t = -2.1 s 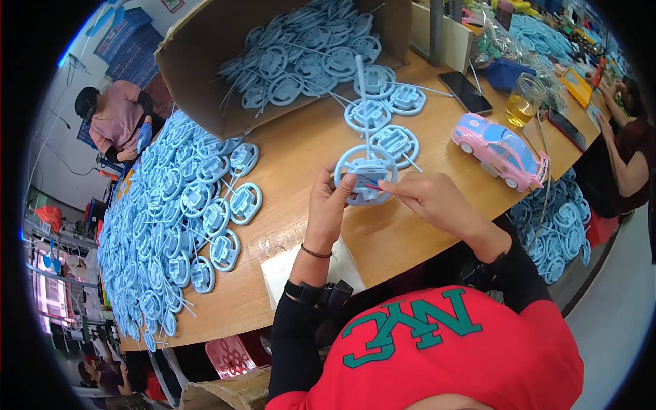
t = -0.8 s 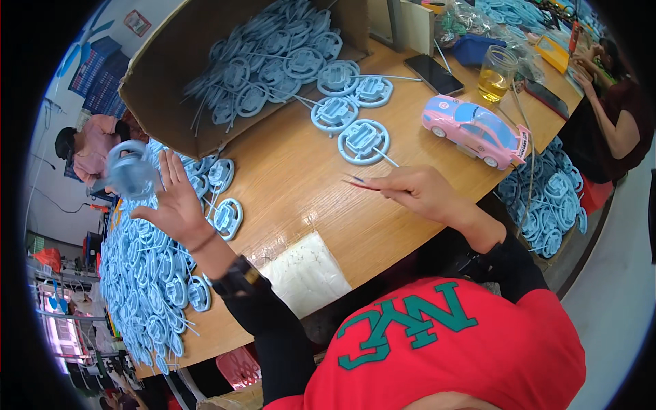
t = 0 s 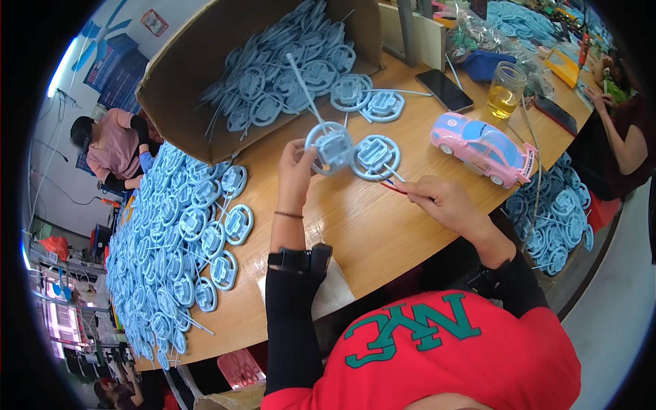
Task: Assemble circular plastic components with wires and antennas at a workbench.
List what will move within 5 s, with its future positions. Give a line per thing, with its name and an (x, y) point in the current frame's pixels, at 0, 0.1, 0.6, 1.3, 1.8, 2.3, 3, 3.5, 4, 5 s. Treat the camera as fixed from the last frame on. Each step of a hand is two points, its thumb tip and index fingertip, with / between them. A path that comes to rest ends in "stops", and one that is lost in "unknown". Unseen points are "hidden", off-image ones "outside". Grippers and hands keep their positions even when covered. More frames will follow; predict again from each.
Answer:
red and blue test wires: (395, 187) (377, 187) (369, 198) (360, 212) (399, 190) (396, 195) (352, 202) (356, 209) (383, 200) (417, 198)
blue steering-wheel remote with antenna: (330, 148) (342, 167) (367, 187) (350, 203) hidden hidden hidden hidden hidden hidden
blue steering-wheel remote with antenna: (375, 157) (375, 157) (375, 157) (375, 157) (375, 157) (364, 166) (348, 193) (353, 200) (149, 192) hidden
blue steering-wheel remote with antenna: (382, 105) (382, 105) (382, 105) (382, 105) (382, 105) (382, 105) (382, 105) (382, 105) (382, 105) (340, 156)
blue steering-wheel remote with antenna: (351, 92) (351, 92) (351, 92) (351, 92) (351, 92) (351, 92) (351, 92) (351, 92) (351, 92) (302, 143)
left hand: (314, 146)/(313, 144) (321, 160)/(320, 155) (343, 181)/(351, 178) (315, 186)/(332, 187) (301, 123)/(302, 113) (362, 157)/(358, 148) (324, 193)/(333, 185) (331, 195)/(350, 193) (130, 228)/(141, 185) (355, 138)/(346, 127)
right hand: (411, 197)/(398, 184) (403, 198)/(388, 185) (396, 204)/(380, 197) (386, 219)/(369, 210) (417, 202)/(403, 187) (416, 206)/(402, 192) (380, 211)/(363, 201) (383, 216)/(367, 209) (404, 210)/(389, 199) (434, 210)/(423, 197)

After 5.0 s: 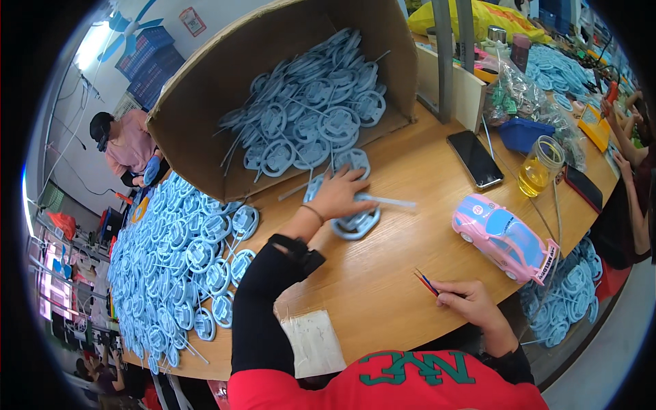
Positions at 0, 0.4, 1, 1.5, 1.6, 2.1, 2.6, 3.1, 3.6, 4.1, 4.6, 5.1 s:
red and blue test wires: (426, 283) (430, 283) (432, 280) (427, 272) (428, 272) (427, 278) (360, 287) (360, 291) (359, 297) (375, 288) (394, 268) (432, 229)
blue steering-wheel remote with antenna: (356, 218) (329, 252) stops
blue steering-wheel remote with antenna: (319, 192) (308, 226) stops
blue steering-wheel remote with antenna: hidden hidden hidden (311, 210) (311, 210) (311, 210) (311, 210) (311, 210) (311, 210) (311, 210) (323, 221) (399, 255)
blue steering-wheel remote with antenna: hidden hidden (368, 160) (379, 177) stops
blue steering-wheel remote with antenna: (352, 164) (353, 190) stops
left hand: (374, 204)/(366, 187) (318, 117)/(308, 109) (350, 180)/(334, 148) (265, 194)/(263, 184) (278, 207)/(274, 189) (266, 200)/(263, 199) (317, 265)/(327, 255) (334, 271)/(344, 263) (332, 276)/(354, 270) (205, 207)/(210, 192) (314, 224)/(315, 224) (351, 308)/(328, 297)
right hand: (441, 298)/(432, 283) (442, 300)/(436, 285) (444, 296)/(437, 280) (443, 292)/(436, 278) (443, 291)/(436, 277) (439, 291)/(432, 277) (392, 297)/(375, 289) (387, 300)/(371, 293) (384, 307)/(368, 298) (397, 302)/(382, 289) (410, 287)/(398, 266) (429, 257)/(435, 222)

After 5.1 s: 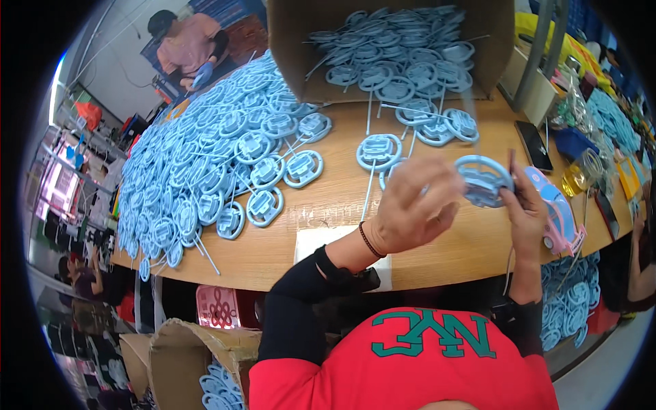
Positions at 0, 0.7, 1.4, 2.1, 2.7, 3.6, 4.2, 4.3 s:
red and blue test wires: (511, 167) (442, 202) (440, 204) (452, 201) (450, 208) (440, 200) stops
blue steering-wheel remote with antenna: (378, 152) (378, 152) (378, 152) (378, 152) (377, 152) (428, 187) (433, 194) (434, 195)
blue steering-wheel remote with antenna: (482, 180) (435, 185) (439, 194) (205, 71) hidden hidden hidden hidden
left hand: (454, 198)/(459, 167) (414, 175)/(420, 170) (421, 180)/(434, 183) (269, 71)/(280, 62) (378, 161)/(394, 132) (411, 171)/(420, 174) (415, 176)/(427, 179) (416, 176)/(429, 180)
right hand: (504, 191)/(515, 163) (469, 219)/(454, 206) (461, 222)/(449, 210) (468, 220)/(459, 203) (463, 227)/(457, 211) (463, 220)/(451, 203) (454, 220)/(445, 208) (455, 221)/(445, 208)

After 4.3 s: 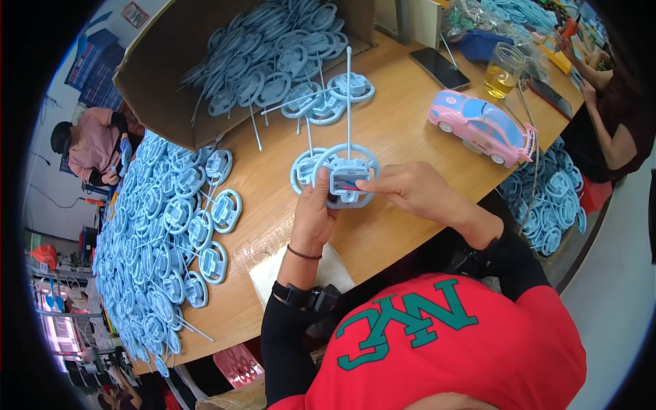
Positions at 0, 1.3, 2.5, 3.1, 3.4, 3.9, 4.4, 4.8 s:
red and blue test wires: (351, 186) (366, 173) (353, 191) (359, 188) (405, 180) (412, 179) (411, 182) (417, 178)
blue steering-wheel remote with antenna: (309, 170) (315, 171) (350, 180) (234, 165) hidden hidden hidden hidden
blue steering-wheel remote with antenna: (301, 100) (301, 100) (301, 100) (301, 100) (301, 100) (295, 112) (311, 175) (311, 175)
blue steering-wheel remote with antenna: (326, 109) (326, 109) (326, 109) (326, 109) (326, 109) (325, 118) (306, 152) (306, 152)
blue steering-wheel remote with antenna: hidden hidden hidden hidden hidden (288, 65) (299, 85) (280, 147)
blue steering-wheel remote with antenna: hidden hidden hidden hidden hidden (269, 96) (266, 130) (255, 137)
left hand: (317, 169)/(335, 163) (309, 172)/(289, 176) (321, 178)/(333, 171) (239, 185)/(221, 173) (206, 76)/(223, 72) (335, 86)/(321, 94) (284, 99)/(283, 103) (323, 71)/(299, 52)
right hand: (378, 191)/(361, 186) (391, 185)/(374, 172) (382, 196)/(365, 191) (385, 197)/(368, 188) (423, 192)/(412, 179) (428, 192)/(418, 179) (429, 196)/(418, 182) (433, 193)/(423, 179)

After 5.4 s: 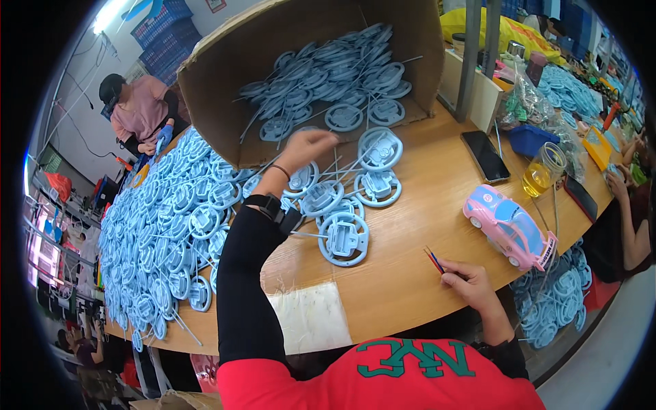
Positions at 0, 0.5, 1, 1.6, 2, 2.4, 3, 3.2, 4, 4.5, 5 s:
red and blue test wires: (436, 261) (435, 257) (423, 234) (383, 259) (377, 263) (374, 270) (387, 263) (396, 259) (409, 225) (417, 215) (382, 254)
blue steering-wheel remote with antenna: hidden (316, 136) (400, 265) (374, 242) (378, 251) (374, 257) (140, 167) (140, 181) hidden hidden hidden
blue steering-wheel remote with antenna: (322, 198) (322, 198) (322, 198) (322, 198) (322, 198) (322, 198) (322, 198) (322, 198) (379, 240) (383, 236) (372, 231)
left hand: (335, 146)/(335, 138) (313, 156)/(314, 134) (374, 256)/(391, 237) (347, 240)/(356, 235) (355, 247)/(361, 239) (353, 245)/(369, 245) (136, 186)/(158, 172) (239, 163)/(243, 151) (393, 274)/(388, 253) (378, 258)/(362, 223) (347, 234)/(357, 226)
right hand: (445, 278)/(440, 262) (445, 275)/(440, 259) (426, 256)/(421, 231) (415, 271)/(394, 258) (405, 273)/(387, 264) (398, 278)/(382, 272) (412, 276)/(394, 261) (417, 274)/(403, 257) (410, 254)/(411, 220) (417, 244)/(418, 210) (409, 268)/(392, 253)

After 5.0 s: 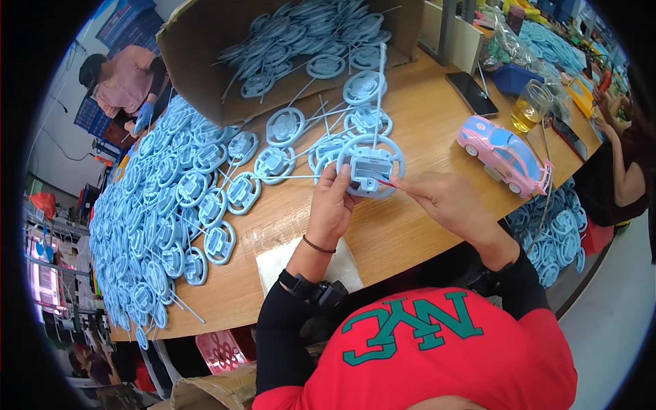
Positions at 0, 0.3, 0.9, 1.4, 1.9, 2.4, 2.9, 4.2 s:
red and blue test wires: (385, 181) (379, 182) (373, 187) (390, 180) (401, 181) (365, 183) (371, 190) (390, 186)
blue steering-wheel remote with antenna: (370, 166) (378, 171) (370, 177) (102, 115) hidden hidden hidden hidden
blue steering-wheel remote with antenna: (285, 126) (285, 126) (285, 126) (285, 126) (283, 123) (353, 171) (373, 176) hidden
left hand: (346, 166)/(355, 159) (354, 172)/(359, 163) (348, 169)/(368, 166) (119, 118)/(137, 101) (287, 135)/(284, 121) (332, 160)/(335, 155) (345, 173)/(354, 168) (279, 164)/(254, 145)
right hand: (414, 194)/(396, 179) (409, 194)/(390, 180) (401, 198)/(383, 185) (413, 194)/(396, 177) (421, 195)/(407, 178) (397, 194)/(377, 180) (401, 197)/(384, 190) (413, 200)/(398, 184)

